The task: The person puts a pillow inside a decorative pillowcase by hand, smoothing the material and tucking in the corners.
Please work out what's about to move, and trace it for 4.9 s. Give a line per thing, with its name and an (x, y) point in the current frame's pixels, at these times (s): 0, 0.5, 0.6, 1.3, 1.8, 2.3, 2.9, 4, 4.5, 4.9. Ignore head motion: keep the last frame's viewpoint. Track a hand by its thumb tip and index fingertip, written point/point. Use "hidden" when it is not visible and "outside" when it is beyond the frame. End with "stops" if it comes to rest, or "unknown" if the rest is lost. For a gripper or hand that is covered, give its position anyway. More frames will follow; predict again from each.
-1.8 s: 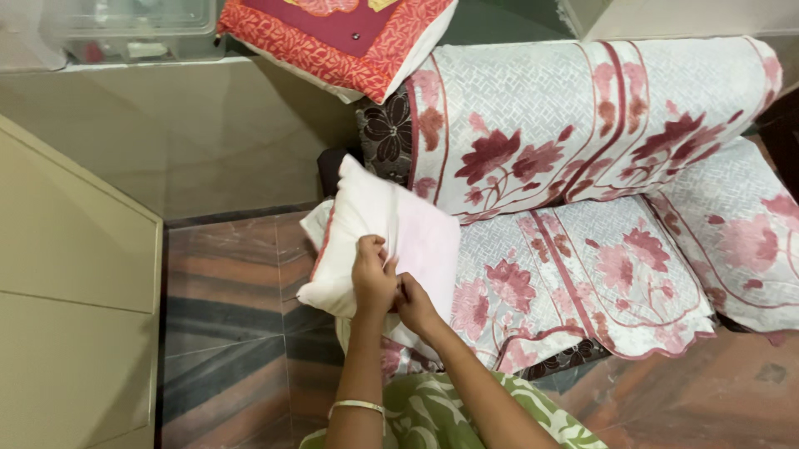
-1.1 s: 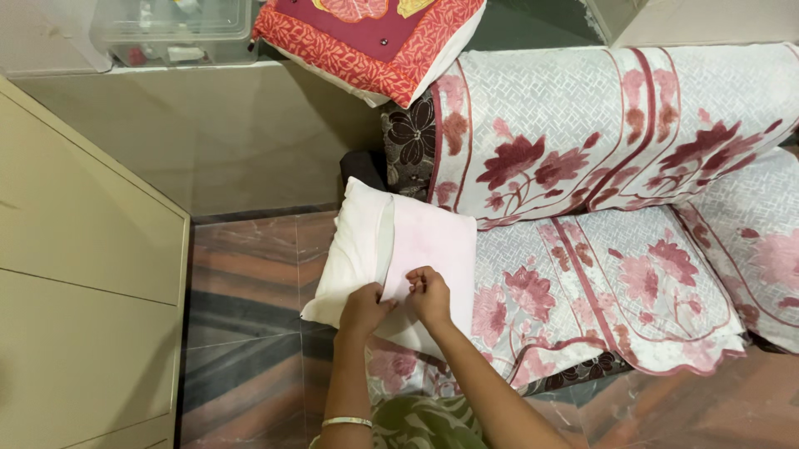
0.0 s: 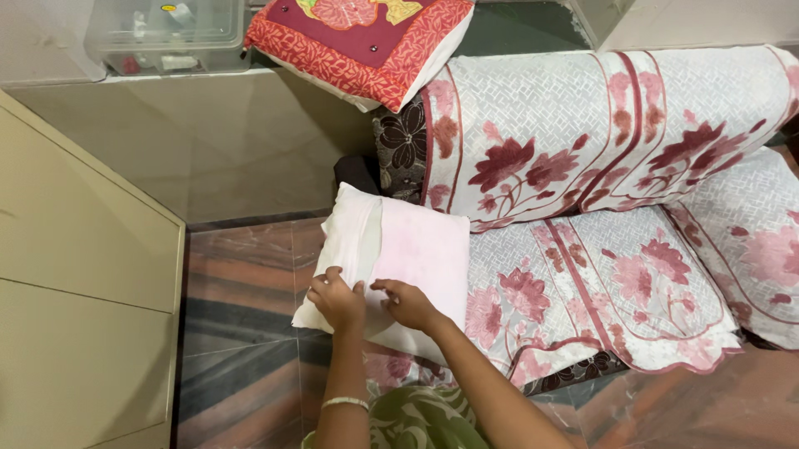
pillow in red patterned cover with pale pink back: (390, 268) (396, 270) (402, 273) (390, 291) (390, 290) (396, 279) (392, 256) (384, 269) (380, 267) (371, 282)
left hand: (360, 286)/(339, 272) (354, 270)/(350, 269) (369, 282)/(366, 281) (347, 292)/(338, 287) (329, 310)/(314, 322) (350, 296)/(353, 323) (370, 244)/(369, 248) (379, 258)/(392, 226) (380, 231)/(378, 217) (394, 223)/(384, 216)
right hand: (388, 304)/(373, 287) (393, 287)/(395, 271) (397, 283)/(408, 274) (375, 294)/(388, 280) (384, 292)/(384, 281) (389, 307)/(408, 270) (416, 310)/(434, 255) (425, 261)/(423, 220) (433, 234)/(450, 189) (409, 229)/(408, 213)

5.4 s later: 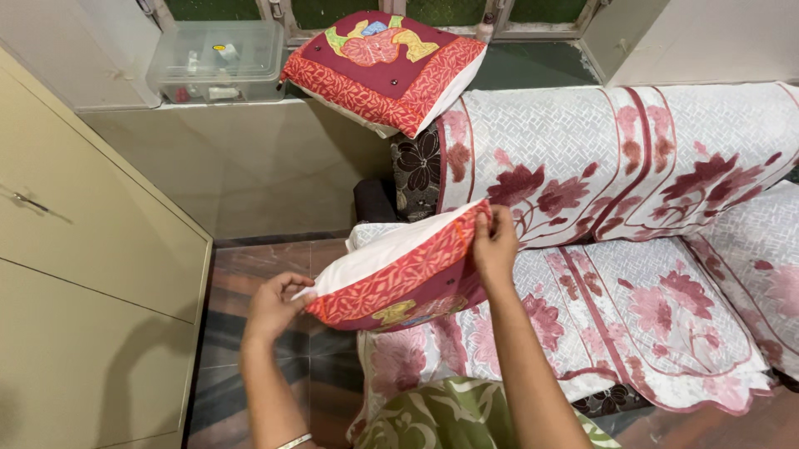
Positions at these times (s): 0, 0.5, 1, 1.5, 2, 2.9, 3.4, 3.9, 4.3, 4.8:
pillow in red patterned cover with pale pink back: (406, 274) (403, 259) (407, 262) (415, 268) (448, 267) (442, 265) (433, 254) (431, 274) (428, 273) (421, 272)
left hand: (315, 294)/(309, 285) (299, 215)/(292, 215) (368, 209)/(361, 207) (371, 236)/(359, 229) (370, 313)/(360, 297) (357, 285)/(358, 285) (317, 225)/(320, 224) (336, 236)/(333, 235) (347, 233)/(342, 233) (321, 239)/(317, 241)
right hand: (481, 215)/(481, 215) (524, 222)/(528, 216) (445, 228)/(455, 195) (429, 216)/(429, 208) (480, 210)/(481, 205) (512, 201)/(513, 193) (556, 210)/(558, 202) (550, 247)/(551, 241) (538, 230)/(540, 222) (536, 223)/(541, 227)

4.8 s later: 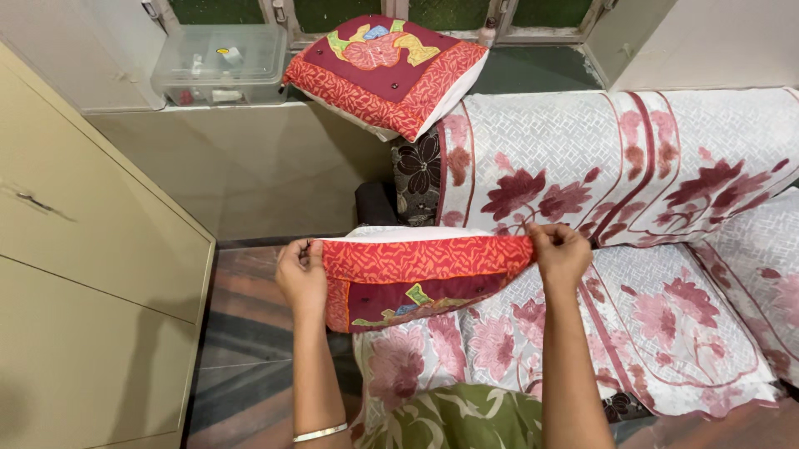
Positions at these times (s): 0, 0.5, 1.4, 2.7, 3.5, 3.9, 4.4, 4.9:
pillow in red patterned cover with pale pink back: (418, 274) (367, 282) (403, 272) (414, 271) (436, 263) (409, 256) (412, 279) (417, 257)
left hand: (318, 241)/(314, 243) (371, 219)/(363, 217) (286, 274)/(275, 266) (367, 219)/(356, 218) (303, 251)/(300, 251) (317, 236)/(311, 226) (299, 220)/(308, 228) (318, 241)/(321, 244)
right hand: (534, 225)/(539, 230) (491, 222)/(497, 205) (482, 226)/(483, 218) (509, 215)/(497, 207) (477, 212)/(481, 204) (521, 183)/(512, 190) (539, 195)/(524, 200) (528, 217)/(521, 219)

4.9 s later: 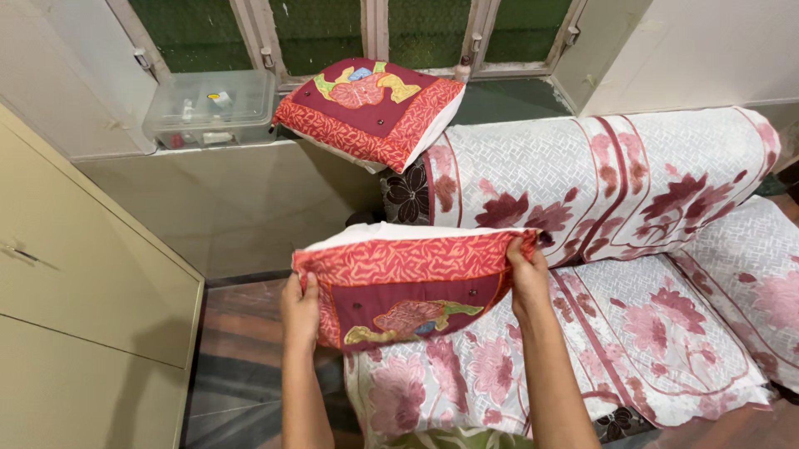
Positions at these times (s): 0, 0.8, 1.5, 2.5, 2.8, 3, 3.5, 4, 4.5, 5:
pillow in red patterned cover with pale pink back: (409, 284) (405, 291) (405, 292) (432, 289) (413, 289) (413, 292) (388, 288) (404, 289) (400, 293) (409, 292)
left hand: (311, 275)/(313, 278) (300, 286)/(302, 276) (317, 275)/(318, 274) (355, 294)/(352, 273) (308, 282)/(304, 276) (303, 279)/(298, 278) (303, 268)/(295, 265) (376, 266)/(366, 257) (366, 270)/(359, 263) (325, 329)/(321, 349)
right hand: (513, 240)/(507, 241) (511, 257)/(512, 254) (420, 266)/(420, 243) (429, 241)/(427, 241) (480, 213)/(479, 212) (493, 215)/(494, 214) (494, 250)/(496, 241) (397, 282)/(396, 239) (417, 261)/(416, 254) (453, 234)/(450, 229)

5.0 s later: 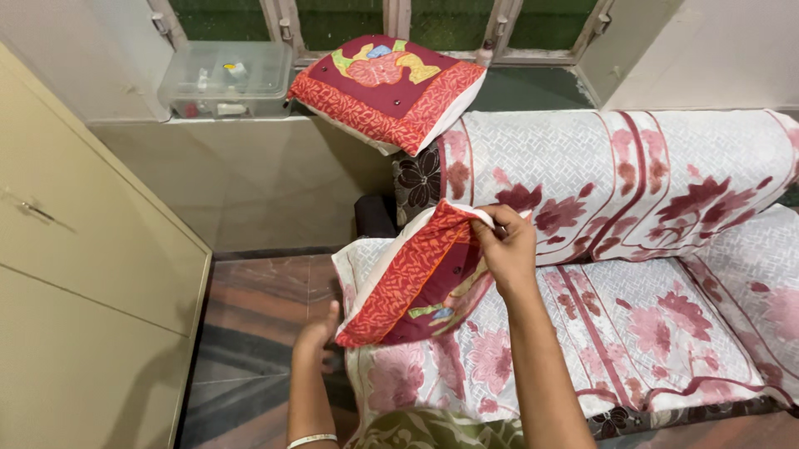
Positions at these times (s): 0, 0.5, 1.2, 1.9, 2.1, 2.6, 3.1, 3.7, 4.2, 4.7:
pillow in red patterned cover with pale pink back: (424, 274) (444, 265) (415, 276) (418, 279) (427, 274) (423, 265) (390, 260) (402, 322) (399, 329) (406, 331)
left hand: (334, 306)/(329, 325) (330, 244)/(340, 265) (347, 240)/(350, 252) (368, 240)/(360, 254) (319, 251)/(310, 261) (311, 276)/(322, 281) (318, 302)/(297, 288) (347, 347)/(333, 342) (365, 333)/(351, 323) (417, 351)/(406, 303)
right hand: (474, 219)/(471, 214) (555, 209)/(555, 202) (449, 242)/(446, 220) (398, 253)/(398, 248) (436, 229)/(433, 225) (482, 212)/(476, 215) (487, 254)/(483, 256) (485, 320)/(479, 321) (453, 334)/(454, 305) (410, 346)/(408, 307)

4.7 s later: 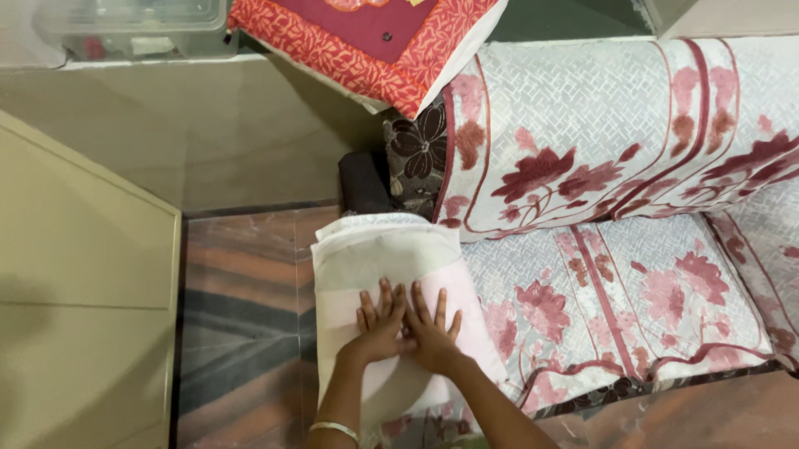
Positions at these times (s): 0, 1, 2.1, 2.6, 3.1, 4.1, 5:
pillow in red patterned cover with pale pink back: (399, 324) (393, 327) (390, 339) (398, 334) stops
left hand: (413, 347)/(400, 289) (416, 313)/(405, 298) (402, 311)/(411, 297) (388, 289)/(394, 279) (392, 285)/(397, 280) (332, 283)/(337, 292) (324, 297)/(318, 308)
right hand: (405, 343)/(402, 296) (434, 278)/(424, 270) (406, 286)/(400, 282) (404, 279)/(392, 267) (409, 290)/(406, 283) (418, 289)/(415, 286) (427, 295)/(429, 284)

